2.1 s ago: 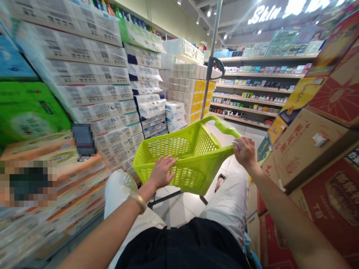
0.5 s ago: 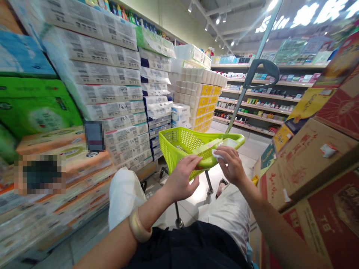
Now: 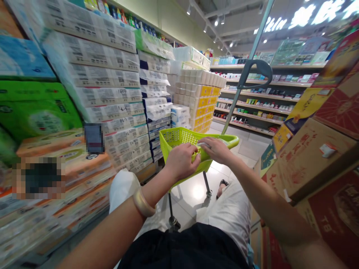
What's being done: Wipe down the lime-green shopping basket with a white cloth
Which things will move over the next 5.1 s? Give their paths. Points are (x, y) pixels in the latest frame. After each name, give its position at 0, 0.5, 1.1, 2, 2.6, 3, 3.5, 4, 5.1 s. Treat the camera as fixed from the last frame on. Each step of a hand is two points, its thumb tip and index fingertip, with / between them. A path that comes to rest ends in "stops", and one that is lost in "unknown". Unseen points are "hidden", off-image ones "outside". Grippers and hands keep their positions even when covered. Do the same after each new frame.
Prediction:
lime-green shopping basket cart: (194, 150) (188, 151) (184, 141) (174, 137) (178, 151) (178, 156) (174, 161) (174, 162) (174, 165)
white cloth: (200, 145) (198, 139) (189, 143) (175, 151) (171, 152) (190, 147) (189, 150) (189, 152) (176, 158)
left hand: (198, 155)/(196, 156) (183, 145)/(182, 150) (178, 148)/(175, 155) (166, 151)/(164, 158) (164, 149)/(160, 156) (163, 150)/(158, 158) (158, 156)/(151, 166) stops
right hand: (202, 144)/(199, 144) (197, 137)/(198, 141) (189, 142)/(185, 142) (177, 155)/(172, 148) (172, 155)/(169, 149) (190, 150)/(187, 145) (186, 151)/(184, 148) (187, 154)/(186, 148) (177, 157)/(174, 153)

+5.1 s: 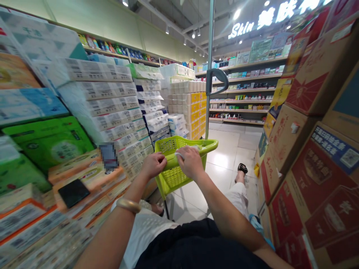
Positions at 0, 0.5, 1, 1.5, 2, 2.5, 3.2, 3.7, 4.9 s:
lime-green shopping basket cart: (178, 161) (177, 162) (178, 162) (178, 161) (179, 161) (181, 161) (179, 156) (188, 160) (190, 166)
white cloth: (179, 155) (181, 153) (188, 151) (183, 150) (202, 146) (209, 146) (185, 155) (201, 151) (169, 140)
left hand: (166, 159)/(162, 167) (165, 159)/(161, 166) (165, 159)/(161, 167) (166, 160)/(162, 168) (166, 160)/(162, 168) (167, 159)/(163, 168) (182, 155)/(186, 146) (181, 163)/(181, 167) (159, 150)/(160, 141)
right hand: (180, 154)/(177, 153) (182, 155)/(179, 152) (187, 152)/(184, 149) (182, 148)/(181, 150) (201, 144)/(200, 147) (210, 144)/(207, 147) (188, 161)/(184, 157) (204, 151)/(202, 149) (166, 147)/(167, 135)

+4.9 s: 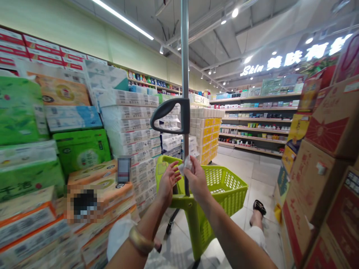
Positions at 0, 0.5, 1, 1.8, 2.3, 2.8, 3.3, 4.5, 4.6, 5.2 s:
lime-green shopping basket cart: (205, 194) (204, 195) (202, 194) (197, 191) (197, 191) (197, 195) (202, 194) (201, 193) (201, 194) (199, 191)
white cloth: (187, 164) (186, 165) (188, 152) (155, 117) (154, 121) (184, 132) (186, 183) (188, 195) (188, 195) (190, 193)
left hand: (176, 172)/(177, 163) (175, 171)/(176, 163) (174, 161)/(173, 151) (157, 136)/(159, 126) (148, 133)/(157, 132) (151, 134)/(159, 124) (187, 167)/(184, 154) (185, 189)/(182, 180) (186, 191)/(181, 182) (181, 193)/(178, 183)
right hand: (183, 170)/(185, 158) (185, 175)/(179, 162) (185, 157)/(189, 145) (161, 124)/(147, 118) (161, 133)/(144, 128) (181, 152)/(168, 146) (186, 191)/(181, 180) (188, 203)/(186, 183) (187, 205)/(186, 183) (186, 192)/(186, 179)

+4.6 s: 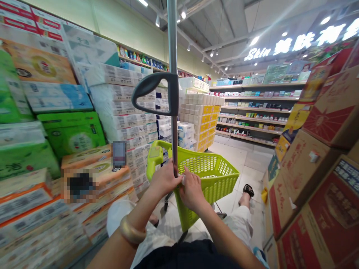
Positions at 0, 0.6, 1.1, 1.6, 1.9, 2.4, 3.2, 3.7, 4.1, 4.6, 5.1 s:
white cloth: (183, 179) (186, 177) (186, 177) (190, 173) (184, 176) (183, 175) stops
left hand: (181, 176)/(177, 167) (176, 177)/(174, 167) (176, 177)/(173, 166) (175, 177)/(173, 166) (172, 175)/(172, 164) (173, 175)/(171, 164) (172, 174)/(168, 162) (172, 174)/(169, 163) (173, 175)/(170, 163) (175, 175)/(171, 161) (174, 174)/(171, 160)
right hand: (182, 188)/(182, 168) (181, 176)/(181, 164) (180, 177)/(178, 171) (192, 177)/(185, 171) (185, 177)/(181, 174) (182, 178)/(179, 174) (184, 180)/(180, 173) (185, 180)/(182, 174) (182, 179)/(178, 174) stops

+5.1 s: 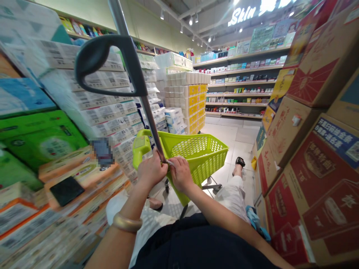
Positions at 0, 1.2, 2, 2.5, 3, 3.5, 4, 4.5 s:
lime-green shopping basket cart: (185, 158) (185, 157) (188, 147) (189, 143) (189, 142) (188, 140) stops
white cloth: (170, 162) (179, 159) (182, 152) (185, 149) (190, 147) (193, 146) (187, 145) (185, 146)
left hand: (163, 162)/(157, 149) (164, 162)/(159, 149) (167, 153)/(163, 144) (168, 151)/(166, 144) (167, 149)/(165, 142) (167, 145)/(165, 136) (166, 143)/(164, 134) (173, 146)/(171, 130)
right hand: (172, 166)/(168, 162) (181, 162)/(176, 158) (184, 154)/(180, 152) (186, 151)/(183, 149) (191, 149)/(189, 148) (194, 147)/(191, 145) (188, 147)/(185, 145) (184, 148)/(182, 144)

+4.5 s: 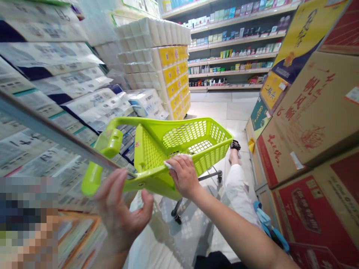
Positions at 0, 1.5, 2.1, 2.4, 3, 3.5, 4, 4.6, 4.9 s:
white cloth: (169, 165) (193, 149) (190, 151) (210, 145) (200, 152) (178, 157) (204, 158) (209, 158) (201, 162)
left hand: (144, 186)/(124, 167) (160, 169)/(164, 156) (158, 168)/(163, 156) (158, 166)/(162, 156) (151, 166)/(155, 156) (151, 164)/(152, 158) (147, 161)/(147, 158) (148, 165)/(149, 160) (154, 171)/(155, 163)
right hand: (169, 170)/(164, 163) (195, 153)/(191, 148) (191, 154)/(188, 149) (208, 148)/(205, 144) (202, 154)/(198, 149) (179, 162)/(176, 155) (203, 161)/(200, 154) (208, 165)/(203, 157) (199, 165)/(196, 161)

